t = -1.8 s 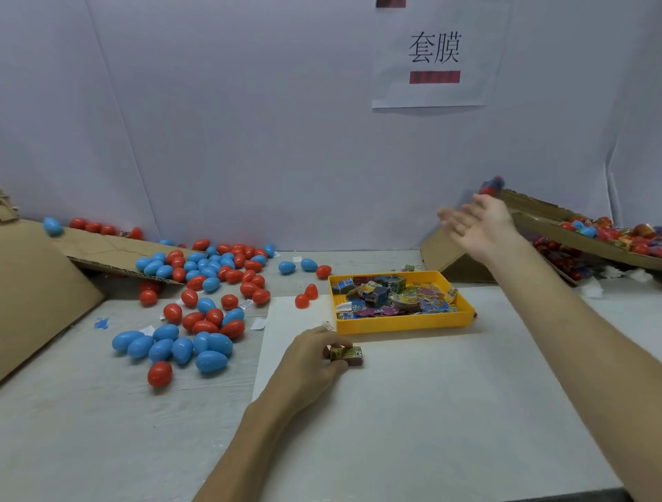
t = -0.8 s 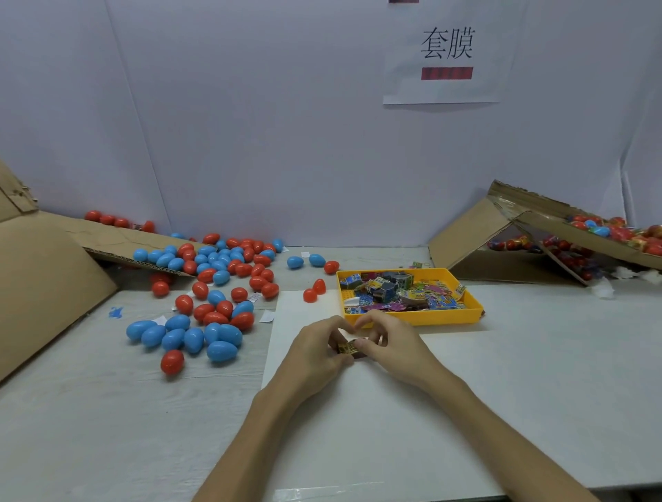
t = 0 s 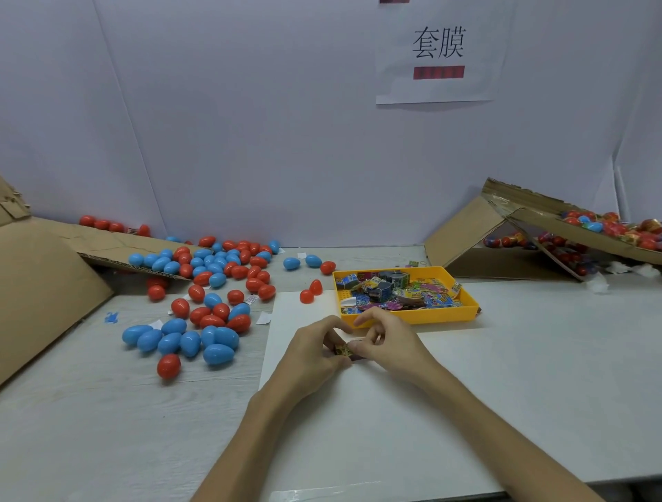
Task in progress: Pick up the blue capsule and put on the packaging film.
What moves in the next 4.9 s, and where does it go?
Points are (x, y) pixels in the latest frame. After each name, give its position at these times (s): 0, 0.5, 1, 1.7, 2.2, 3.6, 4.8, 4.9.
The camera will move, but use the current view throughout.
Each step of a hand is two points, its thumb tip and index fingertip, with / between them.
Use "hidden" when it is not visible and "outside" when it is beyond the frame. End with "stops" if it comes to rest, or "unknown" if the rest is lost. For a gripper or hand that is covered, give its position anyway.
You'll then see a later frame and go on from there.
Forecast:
yellow printed film sleeve: hidden hidden hidden (359, 348) (369, 329) (352, 324) (348, 334) (350, 334)
left hand: (351, 360)/(355, 332) (353, 362)/(353, 336) (353, 361)/(352, 337) (354, 363)/(351, 339) (357, 364)/(354, 335) (346, 327)/(350, 331) (343, 328)/(344, 322) (344, 329)/(347, 324)
right hand: (345, 340)/(352, 323) (359, 341)/(355, 322) (368, 339)/(357, 327) (370, 335)/(360, 325) (378, 320)/(368, 306) (357, 320)/(353, 324) (352, 330)/(344, 328) (353, 328)/(347, 329)

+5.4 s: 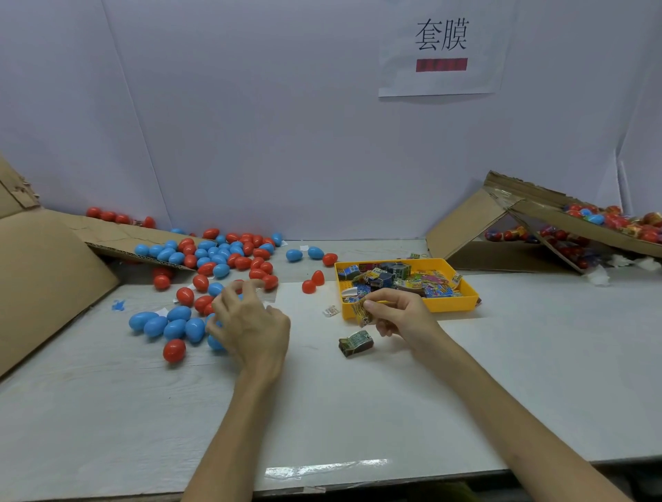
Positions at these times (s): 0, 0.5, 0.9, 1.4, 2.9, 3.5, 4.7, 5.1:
yellow printed film sleeve: (362, 312) (360, 308) (359, 305) (355, 298) (358, 308) (357, 306) (344, 287) (349, 289)
blue plastic capsule: (255, 316) (281, 307) (302, 300) (331, 300) (348, 312) (346, 315) (335, 297) (346, 301)
blue plastic capsule: (217, 341) (226, 342) (242, 337) stops
left hand: (265, 310)/(253, 287) (269, 326)/(273, 300) (310, 293)/(306, 284) (329, 294)/(328, 287) (350, 310)/(347, 297) (352, 316)/(349, 297) (336, 293)/(331, 282) (341, 300)/(342, 290)
right hand: (363, 303)/(360, 302) (363, 303)/(359, 302) (365, 301)/(359, 298) (365, 299)/(354, 288) (363, 299)/(359, 297) (361, 302)/(356, 295) (355, 300)/(363, 293) (346, 311)/(354, 291)

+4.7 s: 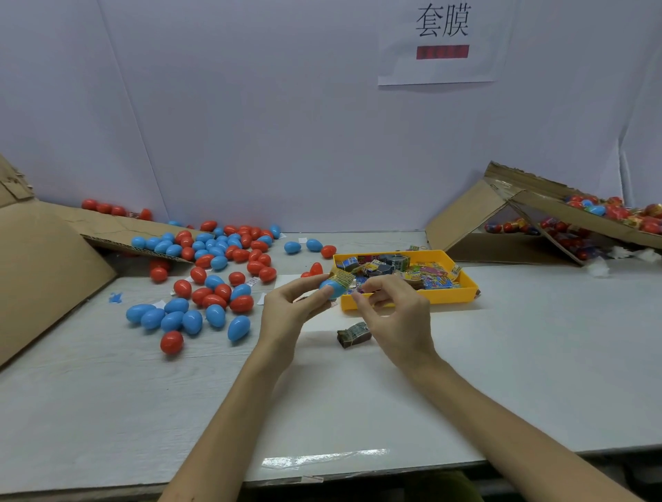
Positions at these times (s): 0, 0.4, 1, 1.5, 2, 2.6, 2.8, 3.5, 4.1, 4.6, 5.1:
blue plastic capsule: (333, 288) (344, 293) (344, 295) (344, 295) (341, 293) (343, 294) stops
left hand: (334, 284)/(329, 273) (339, 291)/(340, 282) (343, 294)/(346, 289) (343, 291)/(347, 291) (333, 286)/(344, 289) (338, 281)/(358, 283) (338, 280)/(358, 285) (339, 280)/(357, 282) (341, 288)/(354, 285) stops
right hand: (353, 292)/(362, 284) (344, 302)/(352, 282) (348, 305)/(351, 290) (348, 306)/(351, 288) (346, 308)/(350, 282) (347, 303)/(347, 275) (348, 305)/(351, 278) (350, 297)/(355, 272) (354, 298)/(357, 275) (353, 297)/(355, 269) (354, 300)/(356, 277)

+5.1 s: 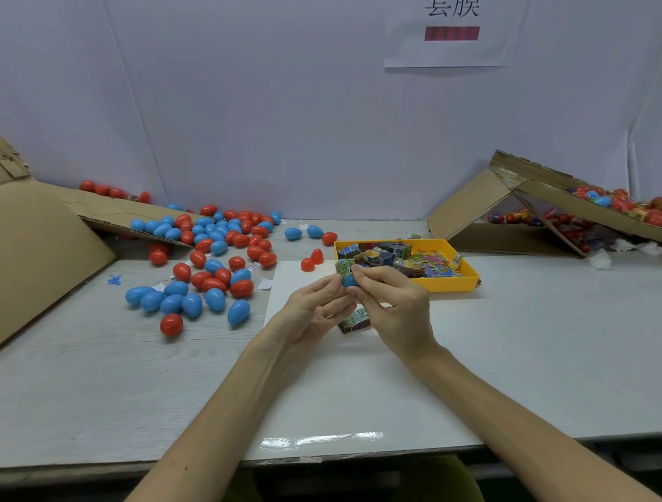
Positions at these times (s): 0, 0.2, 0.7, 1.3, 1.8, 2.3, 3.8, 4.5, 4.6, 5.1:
yellow printed film sleeve: (344, 268) (344, 270) (347, 264) (344, 267) (343, 269) (345, 270) (346, 275) (490, 149) (518, 175) hidden
blue plastic capsule: (348, 276) (347, 275) (351, 271) (348, 271) (347, 273) (348, 274) (346, 275) (490, 149) (518, 175) hidden
left hand: (345, 276)/(356, 272) (347, 278)/(356, 275) (351, 279)/(358, 262) (348, 281)/(347, 257) (340, 274)/(342, 261) (339, 274)/(343, 263) (328, 259)/(341, 260) (365, 328)/(368, 305) (365, 328)/(370, 304) (358, 326)/(354, 291)
right hand: (355, 286)/(357, 263) (356, 284)/(358, 264) (354, 278)/(358, 254) (357, 280)/(358, 258) (350, 285)/(353, 255) (352, 288)/(359, 257) (348, 282)/(350, 260) (475, 155)/(462, 167) (446, 174)/(435, 185) (362, 292)/(361, 295)

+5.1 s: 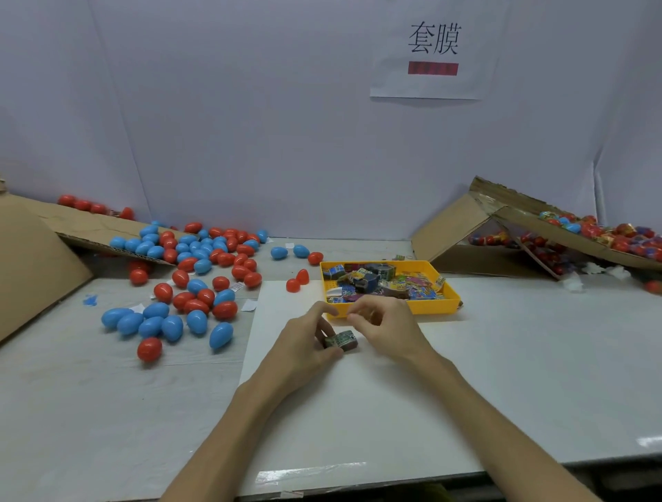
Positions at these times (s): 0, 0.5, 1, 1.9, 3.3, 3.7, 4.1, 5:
green printed film sleeve: hidden hidden (345, 336) (339, 319) (326, 310) (332, 313) (332, 322) (325, 323)
left hand: (343, 350)/(339, 314) (341, 350)/(341, 320) (340, 349)/(342, 321) (343, 324)/(346, 320) (321, 306)/(326, 315) (323, 308)/(330, 318) (327, 316)/(328, 324) (331, 318)/(323, 312)
right hand: (347, 315)/(346, 319) (338, 329)/(352, 338) (344, 325)/(352, 334) (347, 313)/(346, 319) (326, 307)/(326, 308) (337, 304)/(334, 309) (338, 310)/(336, 308) (329, 319)/(328, 319)

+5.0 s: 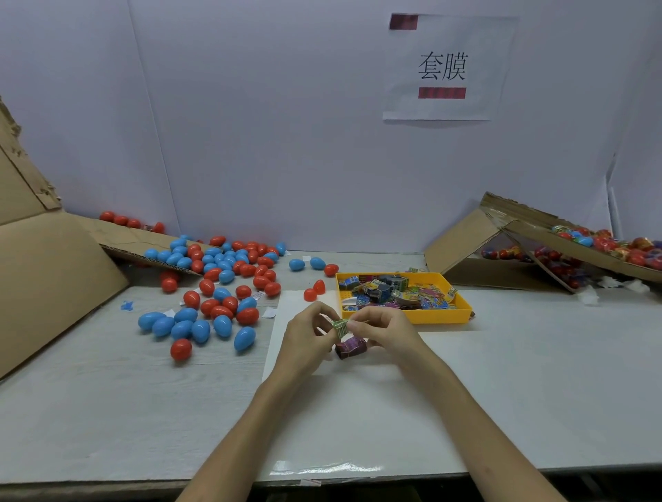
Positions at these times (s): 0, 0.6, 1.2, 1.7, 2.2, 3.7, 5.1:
green printed film sleeve: (340, 328) (342, 329) (346, 321) (354, 316) (354, 316) (355, 308) (352, 315)
blue plastic capsule: (244, 340) (244, 340) (244, 340) hidden hidden (333, 308) (343, 320)
red plastic capsule: (247, 316) (247, 316) (247, 316) (262, 314) (276, 313) (256, 330) (256, 330)
left hand: (346, 324)/(339, 318) (337, 323)/(343, 317) (348, 319)/(349, 317) (276, 316)/(273, 298) (268, 336)/(275, 318) (326, 304)/(331, 294) (343, 325)/(341, 312)
right hand: (344, 324)/(343, 324) (344, 324)/(340, 324) (352, 317)/(347, 312) (357, 311)/(355, 305) (356, 312)/(352, 305) (365, 302)/(357, 298) (352, 314)/(349, 314)

